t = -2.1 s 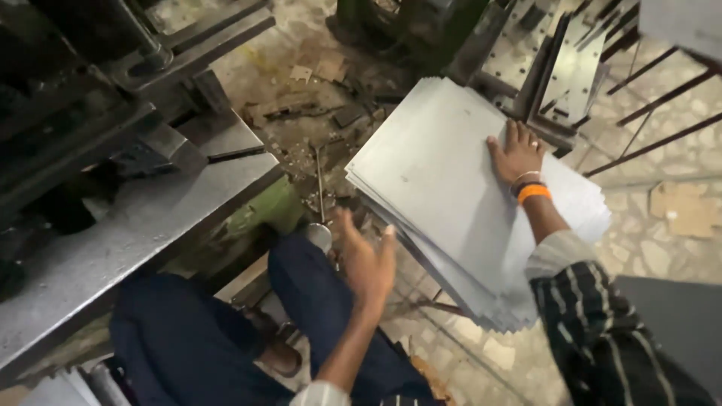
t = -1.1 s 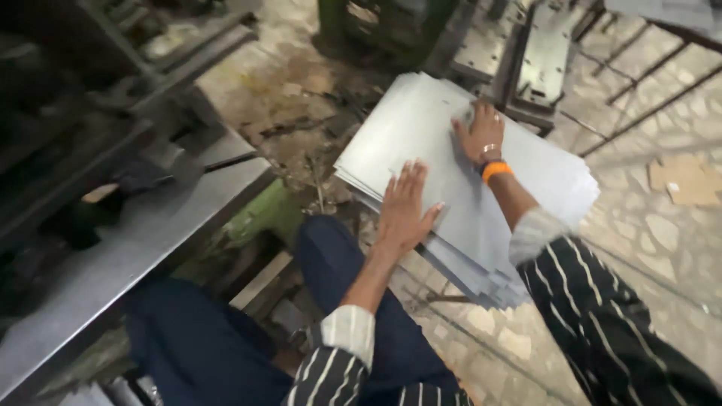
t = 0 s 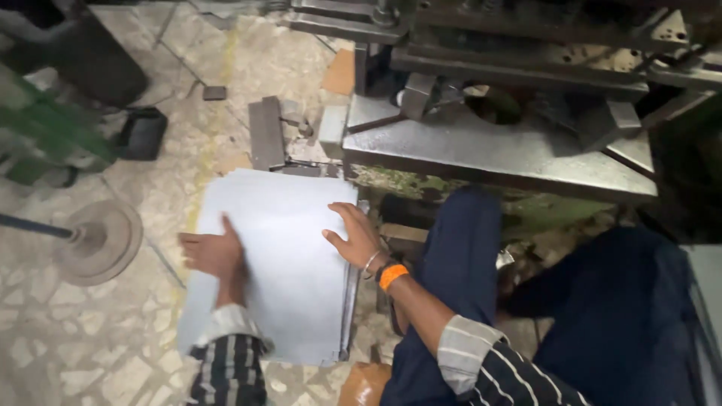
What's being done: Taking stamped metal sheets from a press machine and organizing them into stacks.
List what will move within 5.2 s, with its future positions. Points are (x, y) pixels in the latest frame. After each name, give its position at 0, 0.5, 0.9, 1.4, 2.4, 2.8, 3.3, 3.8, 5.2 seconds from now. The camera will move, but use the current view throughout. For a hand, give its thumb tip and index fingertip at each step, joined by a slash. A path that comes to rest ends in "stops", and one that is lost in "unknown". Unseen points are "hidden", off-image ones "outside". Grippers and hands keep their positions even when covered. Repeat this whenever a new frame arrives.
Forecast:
notched gray metal sheet: (271, 266) (226, 244) (434, 220) (564, 190) (559, 139) (555, 139) (503, 237) (483, 242) (480, 342)
notched gray metal sheet: hidden (292, 275) (292, 275) (292, 275) (292, 275) (292, 275) (292, 275) (292, 275) (459, 206)
left hand: (225, 216)/(181, 233) (120, 201)/(123, 218) (294, 163)/(297, 164) (433, 183)/(425, 159) (454, 135)/(435, 124) (451, 128)/(432, 115) (438, 256)/(421, 225) (396, 224)/(389, 216) (358, 211)/(355, 188)
right hand: (325, 232)/(329, 206) (342, 218)/(324, 220) (513, 233)/(518, 191) (631, 185)/(631, 171) (624, 128)/(620, 119) (629, 121)/(626, 112) (575, 252)/(582, 237) (540, 226)/(556, 200) (574, 230)/(574, 223)

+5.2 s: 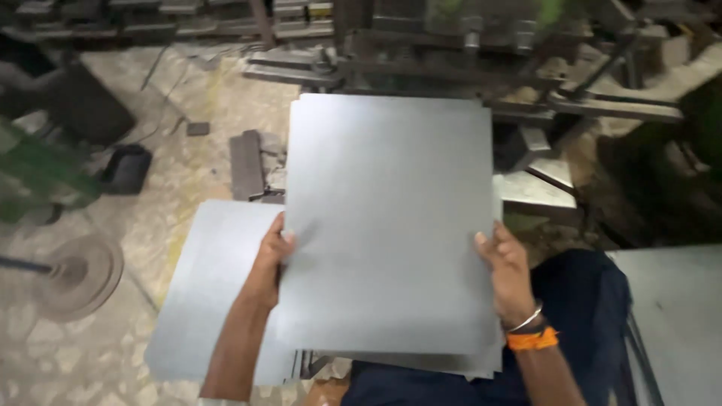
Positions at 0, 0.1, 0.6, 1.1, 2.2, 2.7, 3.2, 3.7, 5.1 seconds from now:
notched gray metal sheet: (389, 223) (424, 213) (466, 191) (450, 159) (444, 161) (430, 256) (419, 247) stops
notched gray metal sheet: (226, 291) (226, 291) (226, 291) (226, 291) (226, 291) (226, 291) (226, 291) (190, 286) (454, 169)
left hand: (293, 232)/(295, 212) (343, 229)/(335, 197) (378, 180)/(377, 164) (379, 146)/(369, 133) (381, 147)/(373, 136) (368, 260)/(360, 245) (264, 225)/(242, 216) (116, 258)/(94, 270) (390, 147)/(379, 134)
right hand: (484, 238)/(486, 232) (513, 226)/(509, 216) (563, 182)/(557, 180) (536, 140)/(535, 133) (535, 143)/(539, 128) (515, 264)/(522, 236) (328, 256)/(319, 231) (280, 262)/(277, 239) (550, 137)/(548, 130)

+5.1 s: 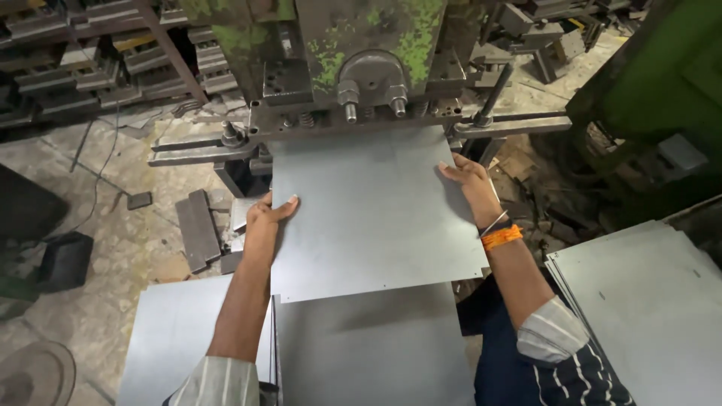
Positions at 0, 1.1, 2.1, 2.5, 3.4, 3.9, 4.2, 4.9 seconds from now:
notched gray metal sheet: (372, 203) (365, 304) (368, 345) stops
notched gray metal sheet: (192, 355) (192, 355) (165, 367) (200, 305) (364, 205) stops
left hand: (297, 199)/(288, 187) (294, 319)/(284, 293) (77, 360)/(59, 389) (85, 313)/(97, 333) (301, 212)/(290, 189) (296, 208)/(284, 190) (294, 207)/(283, 190) (303, 208)/(286, 186)
right hand: (437, 165)/(438, 158) (443, 284)/(446, 259) (206, 342)/(196, 331) (288, 308)/(277, 292) (438, 176)/(436, 163) (436, 174)/(435, 161) (436, 175)/(434, 163) (440, 176)/(440, 162)

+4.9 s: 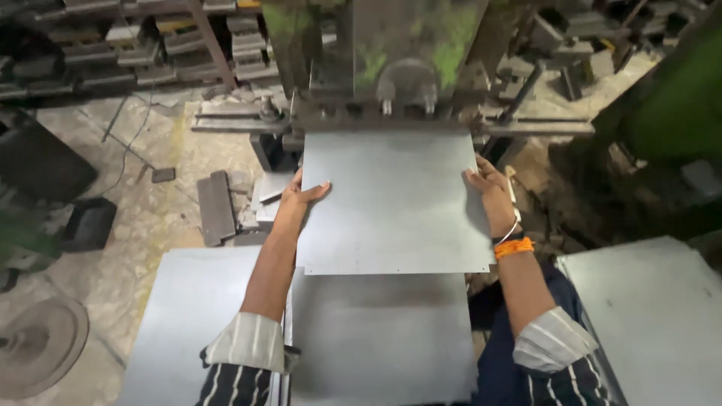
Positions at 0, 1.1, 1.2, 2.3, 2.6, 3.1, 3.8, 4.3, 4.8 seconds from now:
notched gray metal sheet: (391, 189) (374, 327) (374, 327) (374, 327) (374, 327) (374, 327) (374, 327) (374, 327) hidden
notched gray metal sheet: (203, 333) (203, 333) (171, 333) (385, 236) (390, 186) (388, 191) (382, 192) (375, 262) (366, 337)
left hand: (329, 187)/(314, 164) (156, 295)/(115, 300) (130, 305)/(89, 325) (307, 255)/(296, 219) (325, 186)/(313, 167) (310, 190)/(299, 176) (317, 180)/(307, 167) (311, 274)/(299, 246) (219, 280)/(216, 262)
right hand: (468, 171)/(469, 157) (217, 315)/(215, 296) (209, 327)/(216, 312) (474, 222)/(475, 208) (464, 159)/(465, 153) (463, 162)/(462, 155) (462, 162)/(461, 161) (461, 251)/(465, 229) (281, 276)/(275, 261)

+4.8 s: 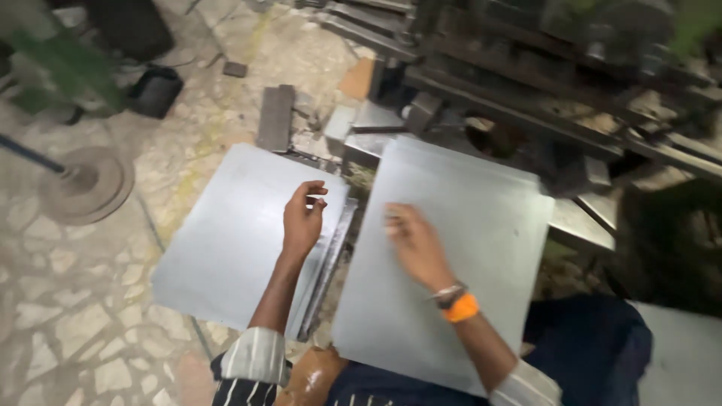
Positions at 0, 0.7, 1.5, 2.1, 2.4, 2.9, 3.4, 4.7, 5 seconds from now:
notched gray metal sheet: (248, 239) (241, 220) (454, 222) (502, 170) (507, 172) (501, 175) (492, 187) (444, 248) (444, 248)
notched gray metal sheet: hidden (260, 236) (260, 236) (260, 236) (260, 236) (260, 236) (260, 236) (233, 208) (264, 188)
left hand: (320, 203)/(323, 185) (185, 193)/(168, 210) (375, 229)/(372, 195) (450, 153)/(444, 127) (443, 148)/(431, 124) (439, 143)/(432, 122) (446, 169)/(429, 145) (174, 158)/(159, 175) (179, 139)/(177, 169)
right hand: (391, 226)/(387, 208) (301, 240)/(302, 219) (547, 258)/(557, 244) (611, 189)/(607, 181) (622, 182)/(624, 173) (616, 180)/(617, 172) (604, 205)/(618, 189) (283, 220)/(297, 202) (357, 217)/(359, 196)

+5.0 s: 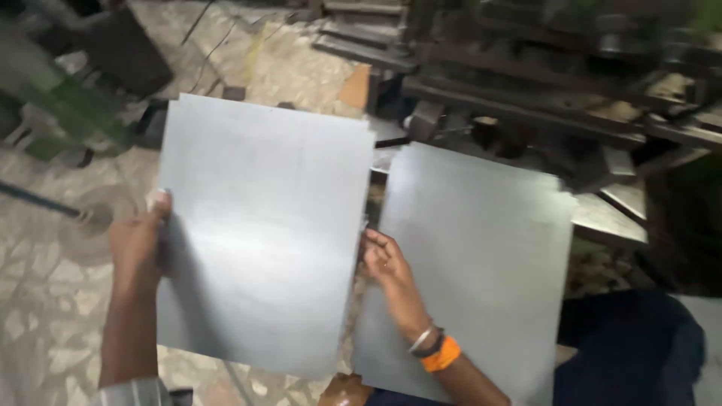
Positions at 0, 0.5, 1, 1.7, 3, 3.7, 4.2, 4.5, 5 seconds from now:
notched gray metal sheet: (262, 235) (511, 220) (533, 178) (521, 182) (476, 263) stops
notched gray metal sheet: (300, 281) (300, 281) (300, 281) (300, 281) (261, 259) (355, 220) (548, 209) (542, 166) (552, 164)
left hand: (164, 198)/(165, 229) (459, 227)/(444, 187) (480, 150)/(466, 129) (463, 148)/(449, 128) (223, 219)/(171, 236) (233, 175)/(254, 186) (467, 201)/(449, 164) (466, 149)/(443, 117) (464, 143)/(450, 117)
right hand: (368, 257)/(366, 231) (631, 230)/(630, 212) (651, 161)/(647, 149) (637, 167)/(634, 164) (298, 244)/(292, 224) (437, 233)/(445, 213) (613, 209)/(620, 209) (606, 153)/(609, 144) (615, 158)/(617, 150)

